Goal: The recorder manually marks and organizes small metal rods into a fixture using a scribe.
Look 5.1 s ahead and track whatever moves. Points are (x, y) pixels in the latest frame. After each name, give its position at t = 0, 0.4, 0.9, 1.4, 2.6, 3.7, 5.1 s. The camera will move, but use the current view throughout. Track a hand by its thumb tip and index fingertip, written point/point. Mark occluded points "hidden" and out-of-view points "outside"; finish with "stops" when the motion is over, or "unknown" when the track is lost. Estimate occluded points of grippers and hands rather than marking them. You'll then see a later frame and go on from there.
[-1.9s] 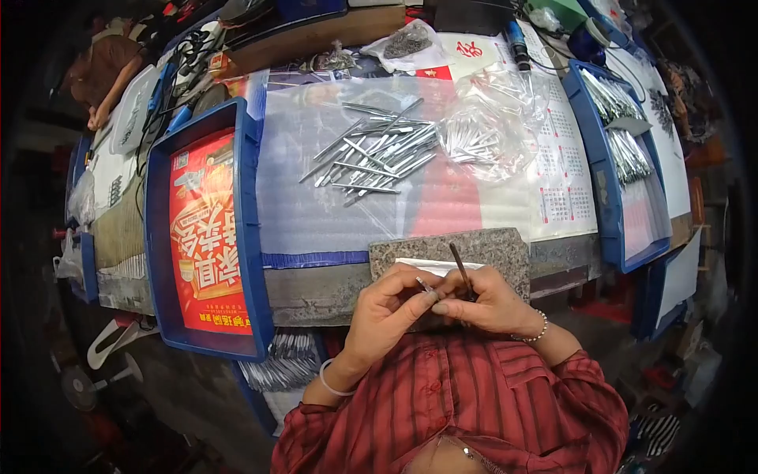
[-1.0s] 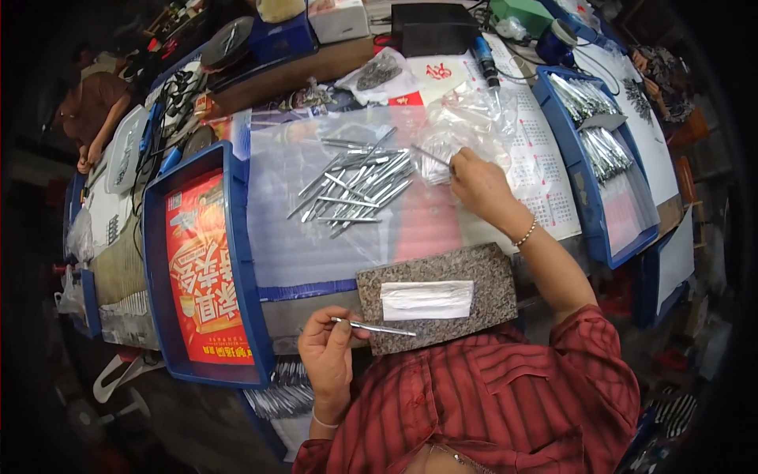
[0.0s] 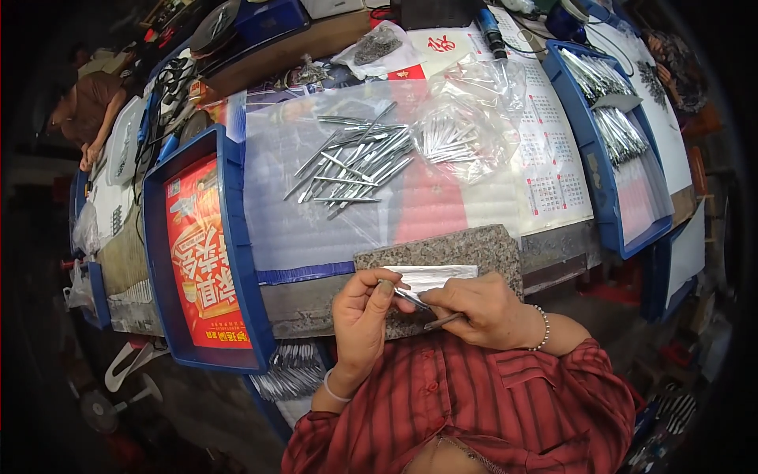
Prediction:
dark-handled scribe tool: (450, 319) (449, 351) (472, 284) (466, 284) (508, 276) (441, 291) (488, 280)
slim silver metal rod: (412, 299) (414, 308) (426, 285) (430, 281) (437, 283) (404, 292) (417, 286)
left hand: (385, 285)/(394, 275) (395, 300)/(403, 295) (395, 290)/(396, 284) (397, 290)/(401, 281) (405, 296)/(411, 287) (389, 296)/(388, 286) (388, 295)/(388, 287)
right hand: (440, 318)/(427, 299) (442, 327)/(433, 315) (473, 291)/(470, 277) (470, 284)/(463, 271) (484, 274)/(470, 260) (403, 298)/(406, 282) (470, 277)/(455, 271)

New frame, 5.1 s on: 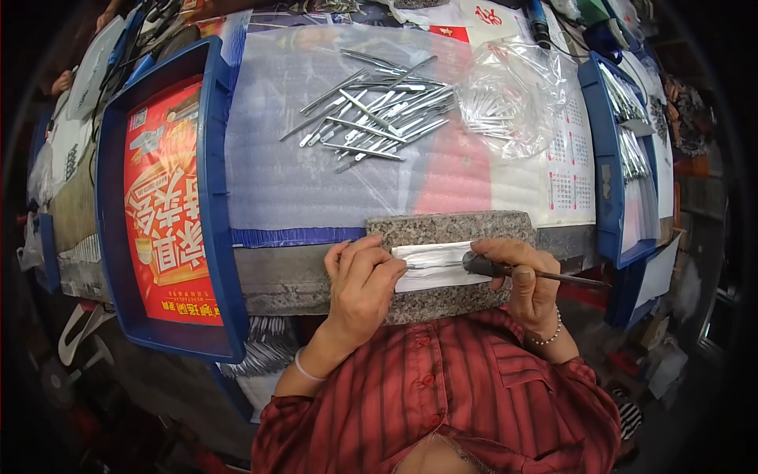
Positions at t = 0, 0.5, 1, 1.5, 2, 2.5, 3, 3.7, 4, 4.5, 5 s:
dark-handled scribe tool: (531, 273) (511, 289) (536, 243) (514, 248) (514, 260) (512, 262) (442, 314) (428, 312) (446, 299) (435, 298) (462, 281)
slim silver metal rod: (434, 265) (433, 264) (429, 287) (434, 291) (437, 279) (425, 301) (263, 361) hidden hidden hidden hidden
left hand: (396, 273)/(401, 263) (396, 273)/(398, 267) (387, 301)/(384, 298) (392, 308)/(390, 304) (409, 292)/(405, 276) (403, 315)/(401, 301) (264, 377)/(264, 373) (256, 407)/(290, 409) (241, 401)/(278, 403) (321, 255)/(325, 234) (337, 159)/(331, 153)
right hand: (518, 267)/(489, 256) (482, 280)/(474, 263) (518, 253)/(494, 247) (474, 275)/(466, 272) (473, 281)/(465, 276) (462, 291)/(458, 289) (408, 335)/(403, 327) (405, 333)/(400, 326) (420, 320)/(415, 313) (431, 315)/(422, 299) (456, 301)/(445, 288)

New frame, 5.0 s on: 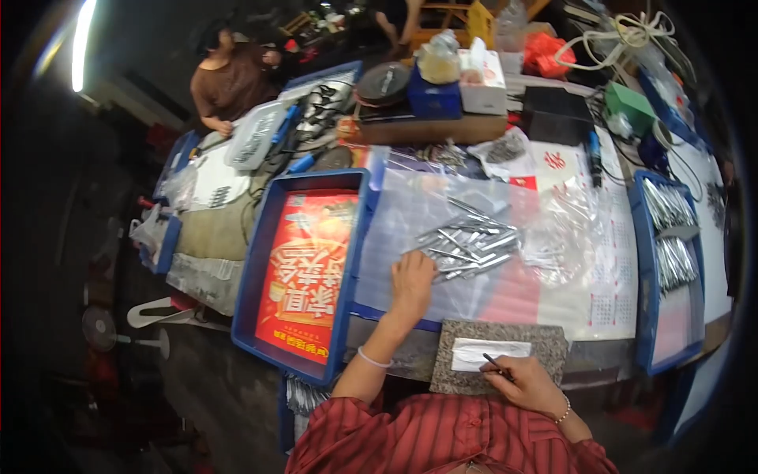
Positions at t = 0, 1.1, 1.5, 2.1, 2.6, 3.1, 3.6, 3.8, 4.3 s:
dark-handled scribe tool: (499, 367) (514, 351) (540, 333) (519, 255) (542, 239) (574, 233) (561, 320) (541, 352) (510, 404)
slim silver metal rod: hidden (477, 355) (473, 358) (453, 360) (460, 357) (499, 368) (500, 374) (486, 374) (476, 374)
small thin white insert strip: hidden hidden hidden hidden hidden hidden (496, 346) (489, 361) (479, 372)
left hand: (436, 274)/(433, 269) (494, 355)/(502, 344) (467, 349)/(473, 349) (450, 352)/(457, 351) (456, 347)/(463, 345) (492, 351)/(498, 346) (484, 350)/(492, 344) (463, 351)/(474, 346) (455, 356)/(467, 353)
right hand: (491, 381)/(486, 371) (494, 368)/(494, 356) (525, 340)/(525, 332) (533, 270)/(534, 265) (542, 256)/(545, 251) (558, 250)/(556, 232) (518, 348)/(522, 340) (504, 366)/(503, 359) (496, 388)/(493, 379)

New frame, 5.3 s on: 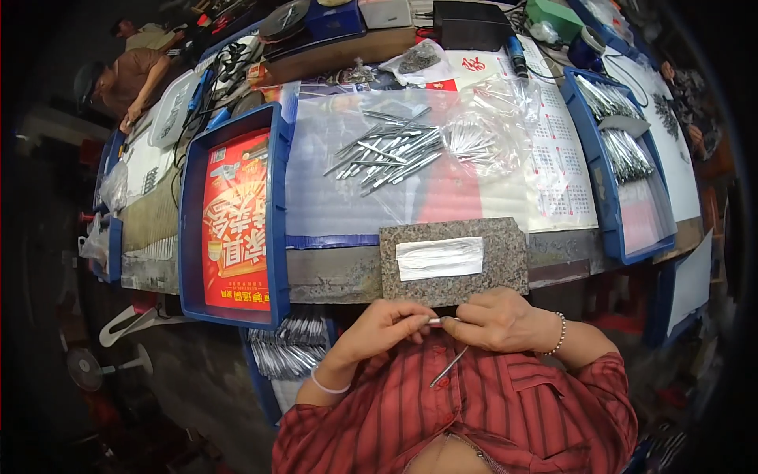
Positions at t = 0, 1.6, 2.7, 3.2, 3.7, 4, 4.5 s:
dark-handled scribe tool: (454, 361) (500, 245) (434, 287) (471, 248) (428, 273) (508, 270) (510, 237)
slim silver metal rod: (435, 321) (440, 260) hidden (421, 261) (428, 260) (431, 259) (429, 266)
left hand: (424, 319)/(434, 316) (411, 272)/(421, 258) (393, 273)/(396, 259) (396, 270)/(397, 260) (393, 270)/(397, 259) (396, 269)/(397, 259) (386, 278)/(383, 272)
right hand: (465, 330)/(453, 322) (477, 240)/(471, 239) (399, 276)/(414, 268) (449, 245)/(442, 244) (404, 267)/(406, 256) (470, 251)/(464, 248) (504, 229)/(484, 244)

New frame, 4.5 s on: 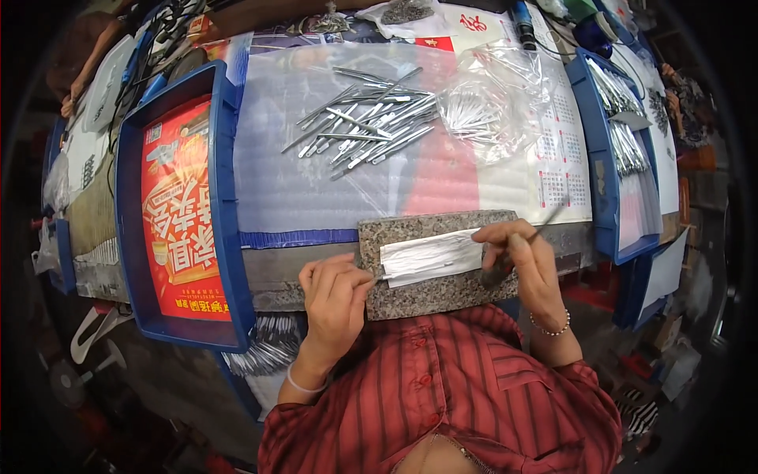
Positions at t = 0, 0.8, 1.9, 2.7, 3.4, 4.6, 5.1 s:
dark-handled scribe tool: (522, 244) (489, 253) (393, 318) (397, 323) (454, 277) (449, 259) (477, 227)
slim silver metal rod: (422, 268) (420, 290) (263, 356) hidden hidden hidden hidden
left hand: (369, 282)/(367, 277) (382, 304)/(379, 299) (270, 365)/(271, 366) outside (400, 79)/(399, 62) (418, 246)/(414, 235) (372, 230)/(380, 233)
right hand: (517, 236)/(490, 247) (453, 283)/(450, 279) (379, 337)/(377, 325) (399, 339)/(396, 324) (451, 298)/(446, 287) (434, 281)/(423, 269) (429, 281)/(421, 271)

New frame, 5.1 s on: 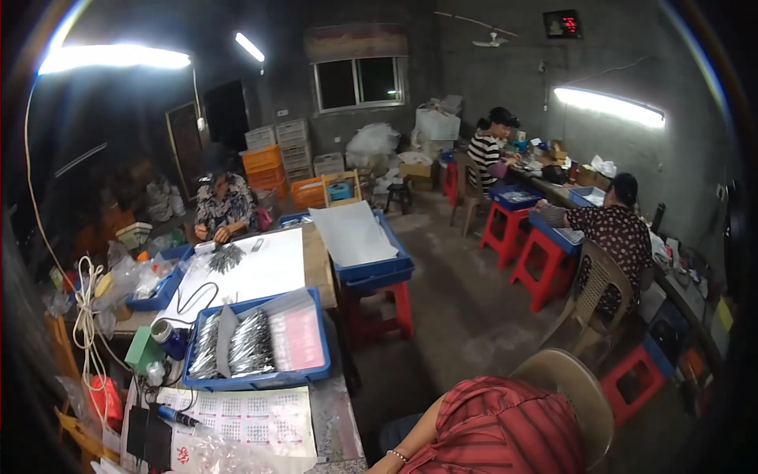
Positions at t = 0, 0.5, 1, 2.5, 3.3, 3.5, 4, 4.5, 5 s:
dark-handled scribe tool: outside outside (272, 471) outside outside outside outside outside outside

